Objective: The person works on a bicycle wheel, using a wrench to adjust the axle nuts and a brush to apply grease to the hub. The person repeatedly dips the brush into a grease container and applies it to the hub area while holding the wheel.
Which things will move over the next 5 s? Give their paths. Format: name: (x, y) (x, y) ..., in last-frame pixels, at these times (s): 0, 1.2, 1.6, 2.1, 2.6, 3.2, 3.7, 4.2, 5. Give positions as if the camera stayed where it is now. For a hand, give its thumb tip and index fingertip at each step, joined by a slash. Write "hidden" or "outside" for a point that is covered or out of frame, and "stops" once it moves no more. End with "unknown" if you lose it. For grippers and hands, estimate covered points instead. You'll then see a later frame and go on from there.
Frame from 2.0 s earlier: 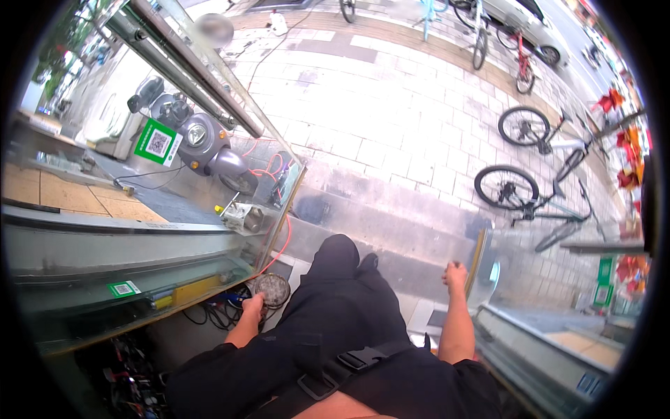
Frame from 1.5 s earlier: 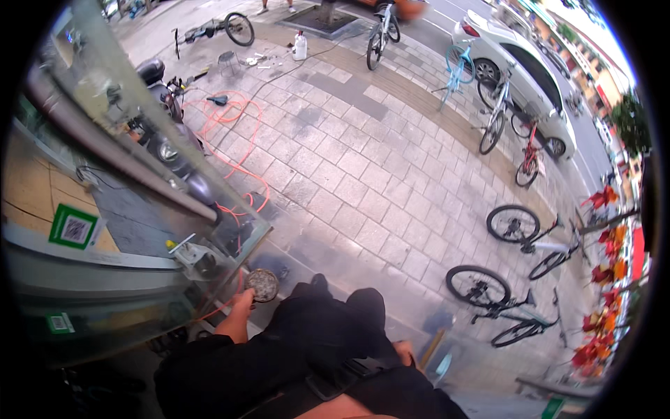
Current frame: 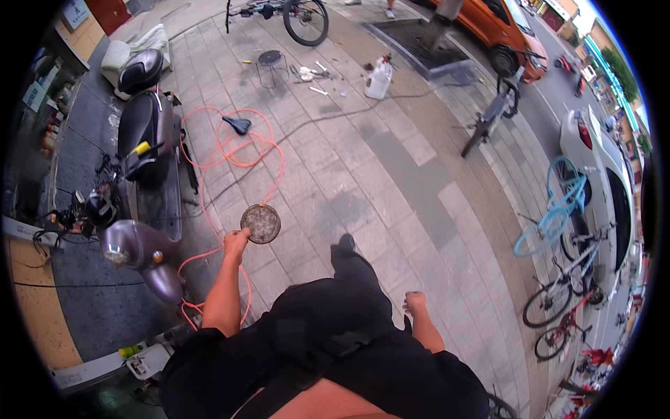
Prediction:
yellow grease tub: (261, 226) (323, 46) (334, 40) (339, 52) (335, 54) (334, 81) (341, 102) stops
round tub lid, grimy top and yellow underside: (261, 223) (324, 48) (333, 44) (333, 58) (337, 56) (339, 85) (344, 119) (342, 119) (331, 115)
left hand: (253, 231)/(250, 234) (314, 41)/(310, 44) (328, 33)/(325, 36) (332, 46)/(332, 48) (336, 46)/(337, 48) (327, 70)/(331, 72) (319, 81)/(319, 83) (318, 77)/(318, 79) (324, 4)/(325, 1)
right hand: (411, 297)/(410, 300) (335, 41)/(338, 46) (343, 39)/(346, 45) (337, 54)/(338, 58) (337, 52)/(336, 57) (337, 81)/(334, 84) (340, 113)/(338, 111) (346, 106)/(346, 112) (347, 94)/(350, 101)

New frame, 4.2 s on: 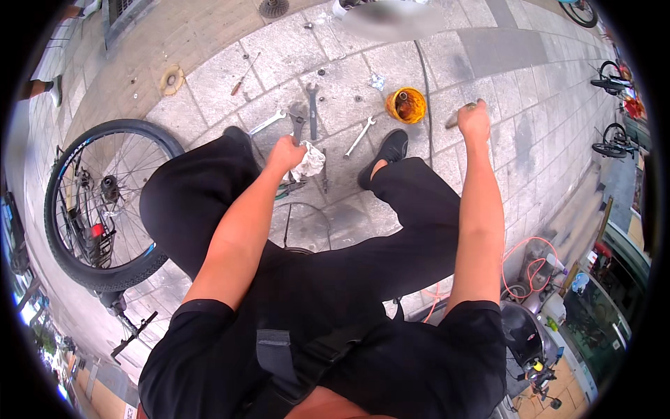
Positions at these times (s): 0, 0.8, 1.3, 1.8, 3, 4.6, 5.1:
round tub lid, grimy top and yellow underside: (456, 117) (444, 139) stops
bicycle wheel with black Galaxy tire: (113, 199) (113, 199) (117, 202) (102, 165) (142, 50) hidden hidden
left hand: (303, 146)/(294, 143) (60, 186)/(48, 182) (92, 266)/(91, 272) (73, 222)/(65, 230) (84, 79)/(70, 96) unknown
right hand: (464, 109)/(469, 112) (441, 96)/(447, 94) (403, 97)/(406, 96) (404, 96)/(408, 95) (417, 112)/(421, 112) (423, 117)/(425, 117) (412, 111)/(417, 110)

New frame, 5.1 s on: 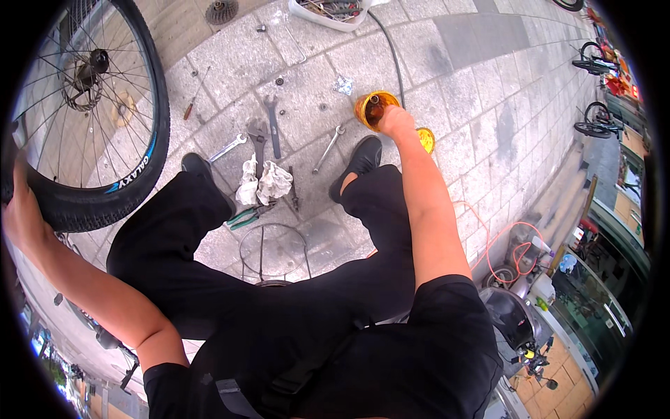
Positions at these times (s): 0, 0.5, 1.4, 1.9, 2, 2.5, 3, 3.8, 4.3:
bicycle wheel with black Galaxy tire: hidden (80, 90) (54, 161) (53, 155) (53, 154) (53, 156) (51, 155) (51, 155) (75, 132)
thin grease brush: (390, 117) (391, 109) (137, 99) (114, 87) (114, 88) (112, 89) (111, 88) (100, 68) (397, 106)
right hand: (385, 115)/(391, 112) (406, 116)/(407, 123) (159, 87)/(159, 86) (124, 79)/(124, 79) (123, 79)/(124, 78) (120, 82)/(129, 86) (116, 80)/(126, 81) (110, 63)/(112, 61) (408, 106)/(414, 106)

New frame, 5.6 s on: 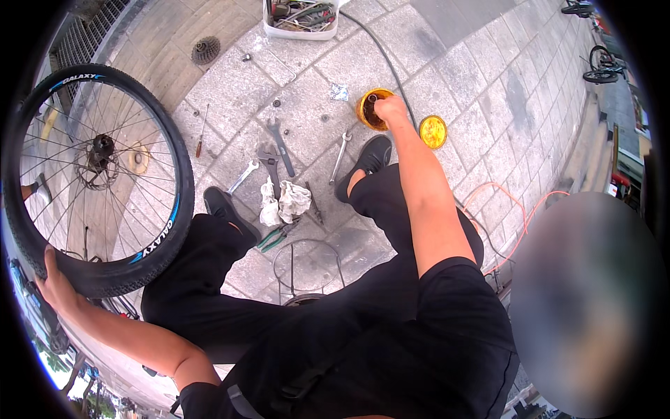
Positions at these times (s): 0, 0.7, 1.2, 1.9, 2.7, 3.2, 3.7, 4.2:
bicycle wheel with black Galaxy tire: (97, 171) (92, 193) (117, 240) (88, 206) (91, 217) (89, 205) stops
thin grease brush: hidden (387, 102) (366, 91) (261, 125) (159, 159) (132, 150) (136, 148) (123, 149)
left hand: (47, 247)/(41, 256) (64, 239)/(58, 249) (63, 245)/(27, 266) (47, 256)/(46, 247) (54, 264)/(59, 265) (50, 255)/(54, 265) stops
right hand: (382, 104)/(385, 105) (397, 102)/(398, 106) (365, 88)/(369, 95) (282, 130)/(285, 139) (173, 158)/(179, 153) (139, 147)/(141, 141) (141, 148)/(140, 140) (132, 148)/(131, 141)

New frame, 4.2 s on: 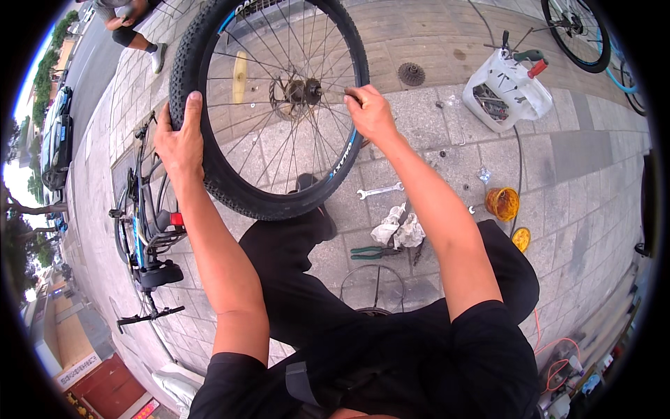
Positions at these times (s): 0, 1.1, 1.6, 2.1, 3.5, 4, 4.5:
bicycle wheel with black Galaxy tire: (284, 100) (284, 99) (285, 98) (287, 97) (275, 106) stops
thin grease brush: (337, 92) (335, 98) (329, 98) (328, 92) (323, 91) (304, 100) (302, 100)
left hand: (197, 92)/(175, 102) (196, 94)/(172, 102) (193, 96)/(171, 105) (197, 94)/(177, 101) (187, 107)/(175, 113) (175, 122)/(172, 130) (176, 120)/(174, 130)
right hand: (350, 99)/(348, 93) (346, 98)/(345, 99) (339, 100)/(340, 101) (337, 90)/(338, 97) (336, 90)/(341, 98) (314, 98)/(316, 107) (308, 109)/(310, 111)

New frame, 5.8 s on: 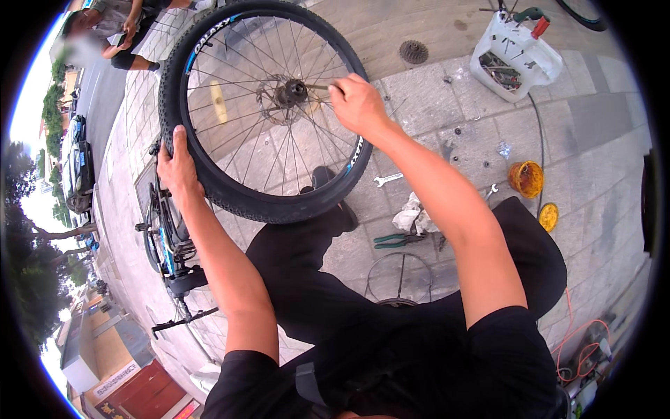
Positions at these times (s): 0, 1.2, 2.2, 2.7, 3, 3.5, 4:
bicycle wheel with black Galaxy tire: (273, 106) (303, 105) (280, 80) (280, 75) (288, 76) (262, 87) (258, 87)
thin grease brush: (318, 87) (568, 162) hidden hidden (527, 175) (462, 109) (321, 77)
left hand: (180, 128)/(174, 138) (220, 53)/(193, 65) (179, 89)/(166, 105) (179, 85)/(160, 102) (186, 81)/(172, 92) (185, 99)/(161, 111) (179, 115)/(162, 119)
right hand: (335, 90)/(337, 91) (567, 170)/(560, 160) (531, 176)/(531, 178) (527, 172)/(526, 175) (533, 179)/(533, 182) (479, 123)/(475, 120) (340, 79)/(338, 74)

